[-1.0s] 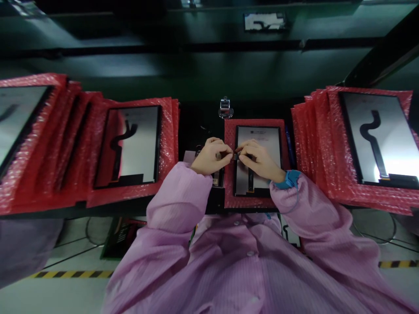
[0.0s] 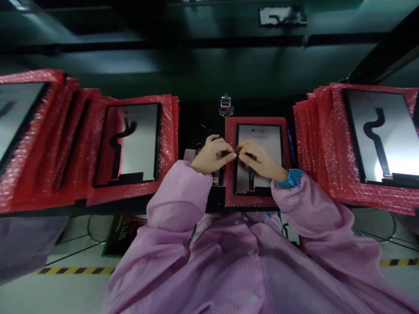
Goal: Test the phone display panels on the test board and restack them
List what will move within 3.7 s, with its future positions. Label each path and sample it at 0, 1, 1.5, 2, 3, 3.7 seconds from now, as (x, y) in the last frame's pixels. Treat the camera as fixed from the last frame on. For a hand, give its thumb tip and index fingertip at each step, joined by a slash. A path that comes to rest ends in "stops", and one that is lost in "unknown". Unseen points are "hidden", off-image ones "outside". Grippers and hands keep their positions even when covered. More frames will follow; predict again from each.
orange ribbon test cable: (232, 152) (221, 139) stops
left hand: (235, 155)/(230, 158) (245, 194)/(251, 189) (235, 192)/(236, 187) (239, 194)/(241, 188) (224, 183)/(226, 172) (247, 188)/(245, 173)
right hand: (238, 155)/(242, 162) (274, 131)/(273, 122) (272, 130)/(275, 119) (272, 126)/(275, 119) (272, 126)/(274, 120) (276, 174)/(281, 160)

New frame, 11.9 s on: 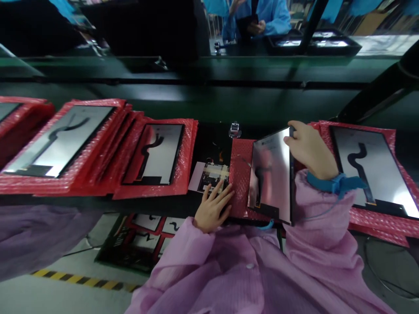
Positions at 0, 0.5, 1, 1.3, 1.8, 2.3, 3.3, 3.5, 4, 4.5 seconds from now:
display panel with black flex cable: (270, 176) (258, 173) (257, 175) (257, 175) (257, 175) (257, 175) (263, 170) (260, 172) (236, 169) (152, 153)
red bubble wrap sleeve: (240, 178) (240, 178) (240, 178) (240, 178) (240, 178) (240, 178) (240, 140) (234, 143) (210, 155) (180, 162)
orange ribbon test cable: (222, 154) (222, 154) (222, 154) (234, 159) (235, 162) (225, 149) stops
left hand: (229, 205)/(236, 192) (226, 204)/(233, 192) (231, 179)/(240, 176) (235, 157)/(232, 164) (233, 163)/(231, 167) (203, 138)/(208, 132) (241, 189)/(226, 167) (241, 193)/(231, 180) (207, 180)/(203, 174) (128, 166)/(121, 163)
right hand: (286, 138)/(283, 123) (272, 148)/(272, 138) (243, 155)/(243, 164) (242, 165)/(241, 169) (238, 165)/(239, 168) (258, 143)/(254, 146) (296, 136)/(301, 131) (295, 136)/(299, 130) (284, 133)/(280, 128) (258, 144)/(256, 139)

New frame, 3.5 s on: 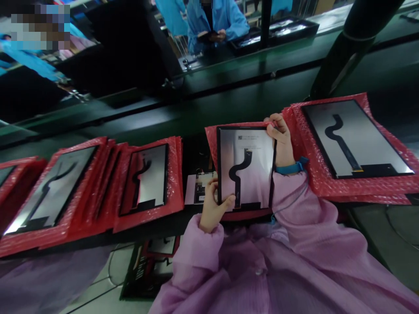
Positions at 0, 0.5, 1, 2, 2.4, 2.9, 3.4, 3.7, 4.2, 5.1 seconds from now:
display panel with black flex cable: (245, 168) (222, 172) (142, 179) stops
red bubble wrap sleeve: (212, 148) (193, 166) (173, 180) (171, 176) stops
display panel with black flex cable: (352, 137) (352, 137) (352, 137) (352, 137) (352, 137) (352, 137) (352, 137) (348, 144) (289, 172) (250, 169)
red bubble wrap sleeve: (308, 143) (308, 143) (308, 143) (308, 143) (308, 143) (308, 143) (308, 143) (308, 149) (248, 176) (225, 176)
left hand: (233, 194)/(223, 184) (197, 190)/(194, 186) (122, 197)/(113, 196) (189, 211)/(179, 205) (198, 208)/(195, 201) (205, 208)/(206, 200) (261, 208)/(266, 205) (300, 192)/(300, 186) (272, 192)/(267, 185) (214, 171)/(213, 170)
right hand: (266, 126)/(270, 119) (256, 126)/(254, 122) (237, 142)/(235, 138) (222, 147)/(222, 130) (214, 140)/(213, 127) (228, 156)/(228, 145) (314, 188)/(317, 176) (333, 191)/(325, 186) (277, 226)/(282, 221) (267, 207)/(267, 188)

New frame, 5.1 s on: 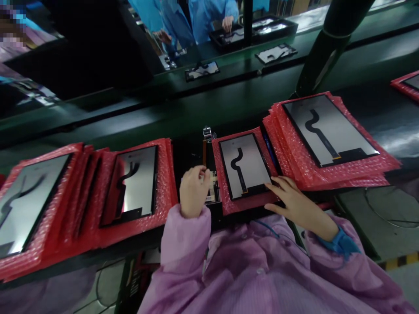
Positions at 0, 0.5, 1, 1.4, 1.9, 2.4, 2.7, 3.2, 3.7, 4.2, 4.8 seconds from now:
orange ribbon test cable: (204, 153) (201, 152) (191, 146) (194, 151) (196, 154) (215, 161) (221, 166) (223, 169) stops
left hand: (209, 171)/(207, 170) (205, 162)/(199, 149) (191, 148)/(196, 147) (195, 150)/(203, 156) (193, 151)/(203, 156) (213, 158)/(217, 166) (220, 166)/(221, 174) (221, 169)/(221, 177) (221, 169)/(221, 178) (222, 169)/(221, 176) (221, 170)/(220, 174)
right hand: (265, 201)/(263, 183) (232, 170)/(230, 146) (234, 172)/(231, 148) (234, 172)/(230, 148) (232, 171)/(225, 148) (230, 151)/(225, 163) (226, 166)/(231, 171) (225, 169)/(230, 173) (226, 169)/(230, 172) (225, 168)/(228, 173) (223, 171)/(226, 174)

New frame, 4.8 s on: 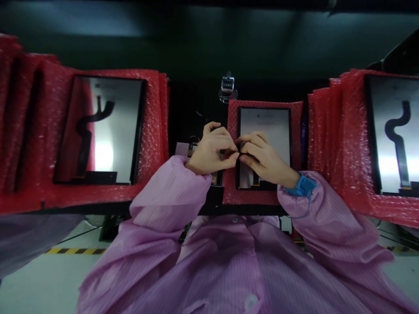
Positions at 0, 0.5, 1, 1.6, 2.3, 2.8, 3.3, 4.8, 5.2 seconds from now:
orange ribbon test cable: (237, 152) (216, 128) stops
blue pen: (304, 130) (304, 130) (304, 130) (307, 140) (298, 156) (300, 211) hidden outside outside
small blue pen cap: hidden hidden hidden hidden (294, 185) (271, 219) (224, 208) (242, 197) (240, 196)
left hand: (237, 151)/(233, 155) (219, 180)/(220, 169) (219, 181)/(222, 169) (244, 189)/(248, 175) (257, 208)/(255, 188) (274, 221)/(270, 219) (221, 210)/(227, 206) (240, 200)/(244, 195) (239, 200)/(242, 194)
right hand: (240, 155)/(242, 159) (253, 143)/(247, 130) (278, 141)/(272, 126) (294, 170)/(298, 155) (286, 186)/(281, 181) (288, 215)/(274, 215) unknown

